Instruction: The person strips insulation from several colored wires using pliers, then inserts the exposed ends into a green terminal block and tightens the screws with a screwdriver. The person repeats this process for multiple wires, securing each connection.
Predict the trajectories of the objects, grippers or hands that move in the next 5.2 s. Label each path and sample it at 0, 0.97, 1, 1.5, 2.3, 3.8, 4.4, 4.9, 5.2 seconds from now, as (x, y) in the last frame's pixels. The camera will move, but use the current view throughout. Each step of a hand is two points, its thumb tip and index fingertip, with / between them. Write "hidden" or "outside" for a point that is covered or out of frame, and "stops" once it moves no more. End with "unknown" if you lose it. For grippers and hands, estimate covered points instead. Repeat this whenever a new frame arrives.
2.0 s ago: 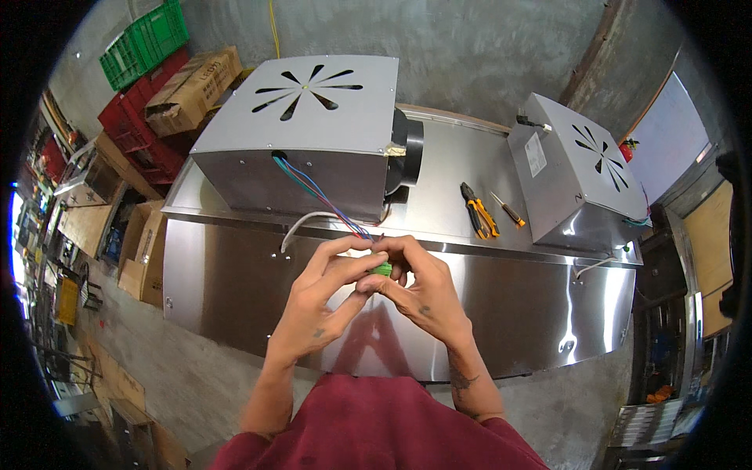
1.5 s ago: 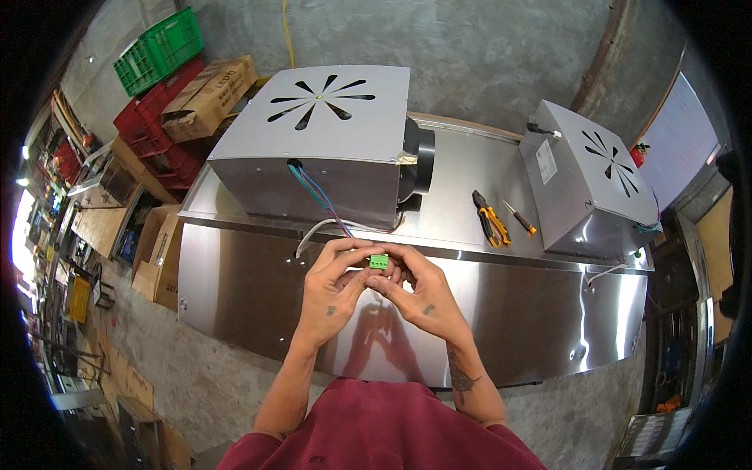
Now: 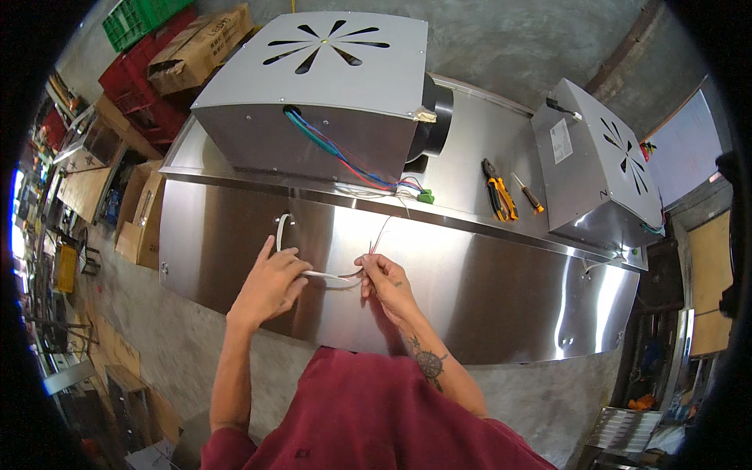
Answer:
white sheathed cable: (317, 275) (305, 235) (307, 230) (340, 246) (335, 243) (345, 233) (343, 235) (343, 236) (347, 240)
yellow and black pliers: (498, 190) (509, 186) (513, 183) (420, 246) (418, 242) (403, 274) (422, 272) (389, 270) (381, 263)
left hand: (306, 280)/(308, 267) (333, 244)/(320, 221) (334, 242)/(322, 222) (364, 253)/(362, 242) (369, 251)/(367, 241) (378, 228)/(374, 224) (376, 230)/(373, 229) (373, 233)/(370, 230) (376, 242)/(374, 236)
right hand: (364, 260)/(356, 268) (501, 191)/(517, 182) (501, 191)/(515, 183) (390, 239)/(392, 241) (392, 233)/(400, 235) (396, 271)/(382, 269) (442, 277)/(413, 262) (387, 275)/(376, 277) (378, 268)/(372, 276)

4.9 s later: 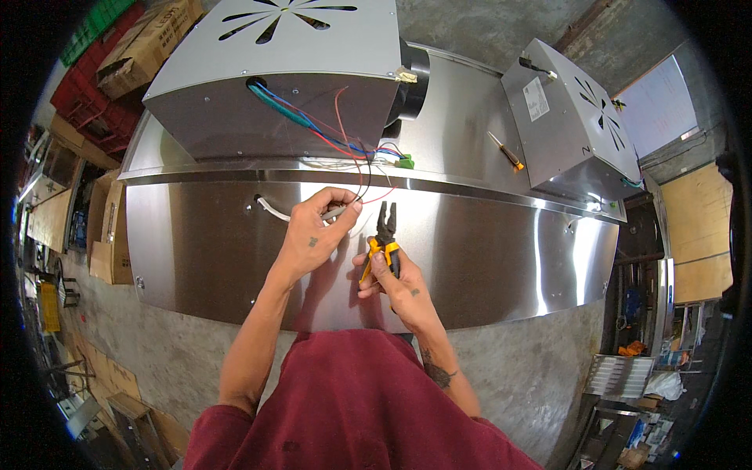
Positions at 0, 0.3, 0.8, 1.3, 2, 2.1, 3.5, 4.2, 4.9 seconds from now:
white sheathed cable: (325, 215) (331, 220) (331, 220) (331, 221) (331, 222) (332, 222) (327, 225) (314, 233) (310, 227)
yellow and black pliers: (383, 246) (375, 239) (376, 237) (374, 239) (374, 235) (375, 236) (370, 231) (360, 232) (450, 168)
left hand: (357, 208)/(352, 205) (361, 217)/(357, 211) (362, 220)/(358, 214) (360, 221)/(358, 214) (359, 223)/(357, 211) (358, 223)/(357, 211) (355, 218)/(350, 209) (369, 241)/(337, 244) (369, 217)/(330, 232)
right hand: (378, 250)/(365, 254) (367, 244)/(360, 253) (363, 247)/(365, 251) (357, 243)/(368, 246) (359, 238)/(367, 239) (359, 237)/(366, 241) (354, 231)/(366, 229) (352, 247)/(361, 228) (444, 153)/(430, 163)

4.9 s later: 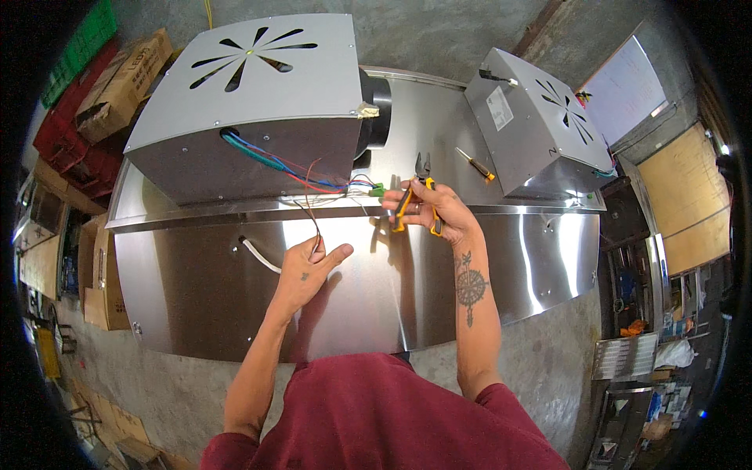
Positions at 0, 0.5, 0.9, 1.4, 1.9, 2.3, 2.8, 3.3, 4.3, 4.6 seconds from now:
white sheathed cable: (294, 266) (296, 273) (305, 273) (304, 259) (307, 253) (311, 257) (311, 260) stops
yellow and black pliers: (421, 193) (380, 229) (360, 230) (381, 234) (359, 277) (356, 271) stops
left hand: (349, 250)/(313, 268) (343, 258)/(315, 272) (339, 263)/(324, 264) (334, 245)/(328, 244) (335, 244)/(327, 238) (340, 254)/(335, 248) (338, 258)/(333, 252) (335, 260)/(330, 254) (334, 263)/(330, 257) (338, 263)/(333, 260)
right hand: (413, 179)/(401, 190) (351, 237)/(362, 231) (330, 243)/(346, 228) (362, 240)/(362, 230) (349, 283)/(346, 280) (346, 283)/(352, 276) (345, 280)/(354, 279) (344, 284)/(352, 283) (339, 279)/(348, 281) (338, 280)/(347, 287)

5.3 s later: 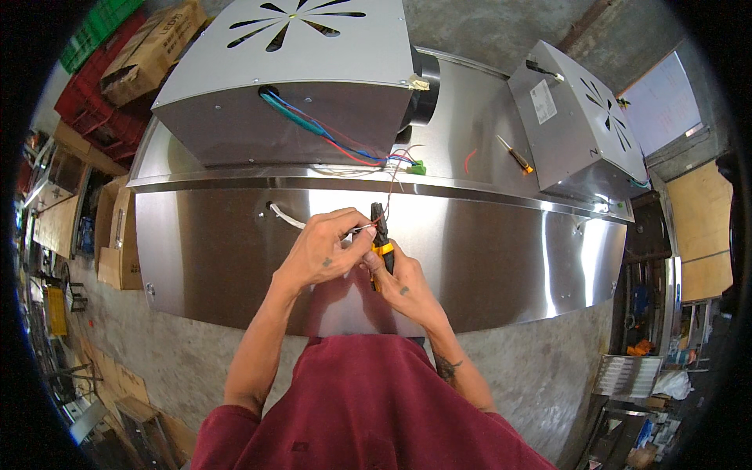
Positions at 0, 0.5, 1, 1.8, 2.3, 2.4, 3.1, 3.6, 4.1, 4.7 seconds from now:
white sheathed cable: (340, 233) (340, 234) (340, 234) (336, 224) (338, 227) (338, 228) (334, 229) (327, 234) (323, 238) (327, 231)
yellow and black pliers: (383, 248) (383, 247) (382, 245) (384, 241) (383, 240) (383, 240) (383, 243) (377, 237) (372, 237) (382, 236)
left hand: (371, 230)/(364, 232) (371, 231)/(367, 231) (371, 230)/(367, 233) (368, 230)/(365, 218) (370, 226)/(366, 213) (370, 226)/(366, 214) (378, 244)/(364, 235) (380, 236)/(364, 240) (373, 232)/(357, 244) (362, 225)/(356, 212)
right hand: (366, 254)/(373, 259) (367, 251)/(374, 256) (365, 250)/(373, 250) (367, 247)/(375, 251) (368, 247)/(376, 239) (368, 247)/(377, 238) (369, 252)/(377, 245) (368, 250)/(374, 239) (365, 251)/(372, 241) (365, 240)/(373, 248)

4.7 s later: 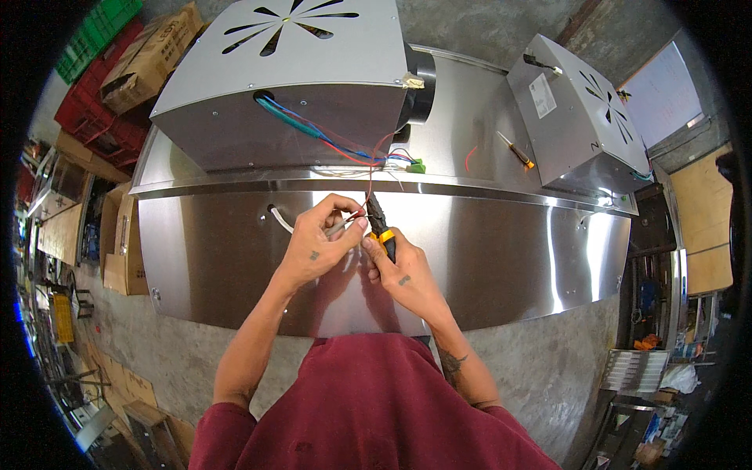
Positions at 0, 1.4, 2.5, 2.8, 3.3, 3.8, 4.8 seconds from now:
white sheathed cable: (328, 233) (333, 231) (322, 242) (297, 238) (309, 238) (336, 241) (322, 224)
yellow and black pliers: (383, 236) (380, 237) (380, 240) (430, 200) (447, 198) (415, 188) (434, 199)
short black wire offcut: hidden (399, 219) (401, 209) (456, 174) (481, 161) stops
left hand: (363, 225)/(357, 213) (363, 223)/(359, 214) (372, 231)/(340, 246) (361, 217)/(323, 236) (370, 221)/(338, 239) (379, 242)/(351, 247) (359, 215)/(353, 212)
right hand: (366, 241)/(375, 248) (363, 241)/(373, 242) (366, 248)/(375, 247) (414, 200)/(418, 215) (432, 195)/(429, 203) (377, 203)/(392, 191) (399, 202)/(414, 198)

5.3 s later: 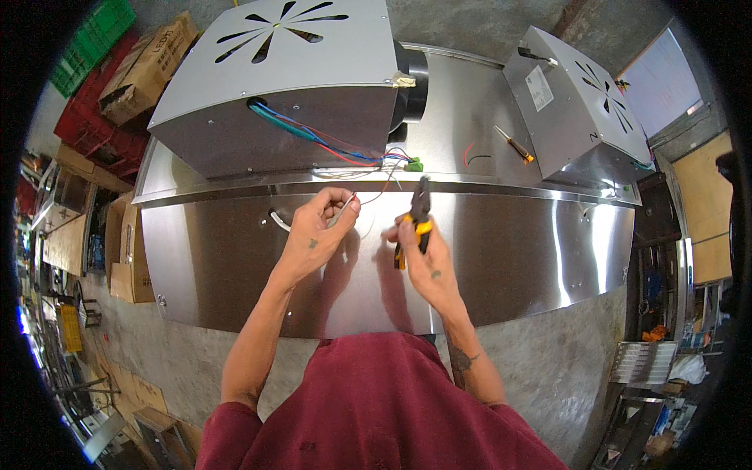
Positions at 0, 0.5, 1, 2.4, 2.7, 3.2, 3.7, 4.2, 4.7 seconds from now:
yellow and black pliers: (416, 223) (381, 247) (379, 241) (381, 242) (381, 241) (379, 239) stops
left hand: (356, 206)/(353, 204) (363, 217)/(359, 211) (366, 228)/(361, 217) (365, 232)/(361, 223) (366, 230)/(360, 220) (364, 227)/(359, 218) (362, 224)/(355, 217) (367, 229)/(355, 225) (375, 223)/(339, 241)
right hand: (405, 222)/(399, 226) (370, 248)/(374, 260) (366, 244)/(376, 254) (363, 247)/(377, 249) (366, 244)/(372, 242) (364, 245)/(374, 240) (362, 244)/(371, 240) (362, 245)/(372, 242) (365, 244)/(376, 236)

